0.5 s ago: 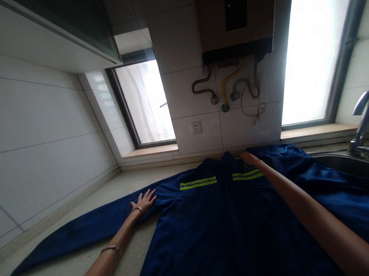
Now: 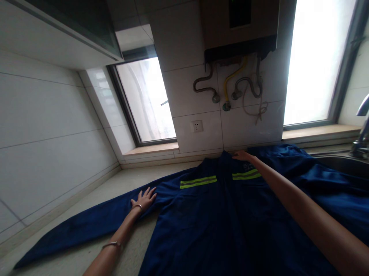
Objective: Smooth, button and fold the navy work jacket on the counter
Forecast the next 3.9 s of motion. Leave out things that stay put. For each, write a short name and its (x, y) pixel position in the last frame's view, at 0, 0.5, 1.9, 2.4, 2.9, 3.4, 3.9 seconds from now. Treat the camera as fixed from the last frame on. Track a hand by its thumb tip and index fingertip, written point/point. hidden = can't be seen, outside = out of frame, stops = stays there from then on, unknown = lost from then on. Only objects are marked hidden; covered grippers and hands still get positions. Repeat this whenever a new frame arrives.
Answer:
right hand: (233, 158)/(235, 158) (230, 153)/(230, 148) unknown

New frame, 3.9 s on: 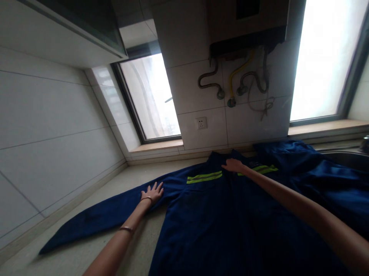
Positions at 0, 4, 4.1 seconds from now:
navy work jacket with reflective stripes: (235, 215) outside outside
left hand: (163, 189)/(163, 182) outside/(279, 272) outside

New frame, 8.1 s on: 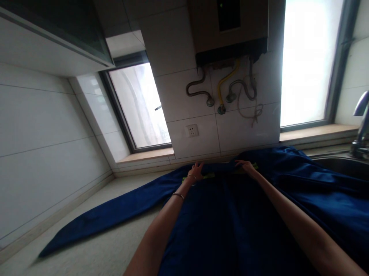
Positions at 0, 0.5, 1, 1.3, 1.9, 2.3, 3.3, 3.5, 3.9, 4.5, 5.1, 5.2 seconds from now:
navy work jacket with reflective stripes: (231, 219) (232, 218) (231, 217) (229, 219) (232, 227) (235, 245) outside outside outside outside outside outside
right hand: (242, 167)/(236, 166) (236, 163)/(233, 165) (226, 173)/(226, 165) (225, 180)/(226, 173) (230, 185)/(226, 176) outside/(254, 269) outside outside outside outside outside outside

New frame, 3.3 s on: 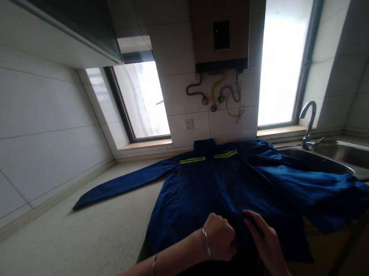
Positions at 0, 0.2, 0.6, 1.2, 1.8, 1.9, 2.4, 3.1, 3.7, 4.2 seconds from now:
left hand: (236, 246)/(229, 240) (240, 225)/(238, 211) (238, 217)/(242, 214) (238, 235)/(241, 224) (224, 244)/(233, 216) (218, 223)/(227, 206) (227, 209)/(230, 208) (225, 214)/(225, 213) (225, 215)/(226, 214) (228, 212)/(227, 212)
right hand: (247, 223)/(244, 213) (246, 226)/(243, 217) (243, 221)/(241, 213) (252, 213)/(252, 207) (252, 212)/(251, 206) (250, 214)/(247, 206) (245, 218)/(239, 210) (244, 221)/(236, 212) (243, 221)/(236, 214) (243, 220)/(238, 215)

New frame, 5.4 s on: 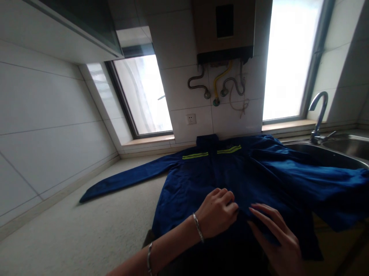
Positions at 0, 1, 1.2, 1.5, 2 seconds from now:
left hand: (239, 213)/(236, 210) (248, 234)/(247, 225) (245, 226)/(246, 222) (243, 219)/(244, 219) (244, 216)/(243, 217)
right hand: (253, 228)/(250, 215) (237, 234)/(231, 236) (238, 231)/(231, 238) (239, 228)/(233, 237) (245, 228)/(236, 245)

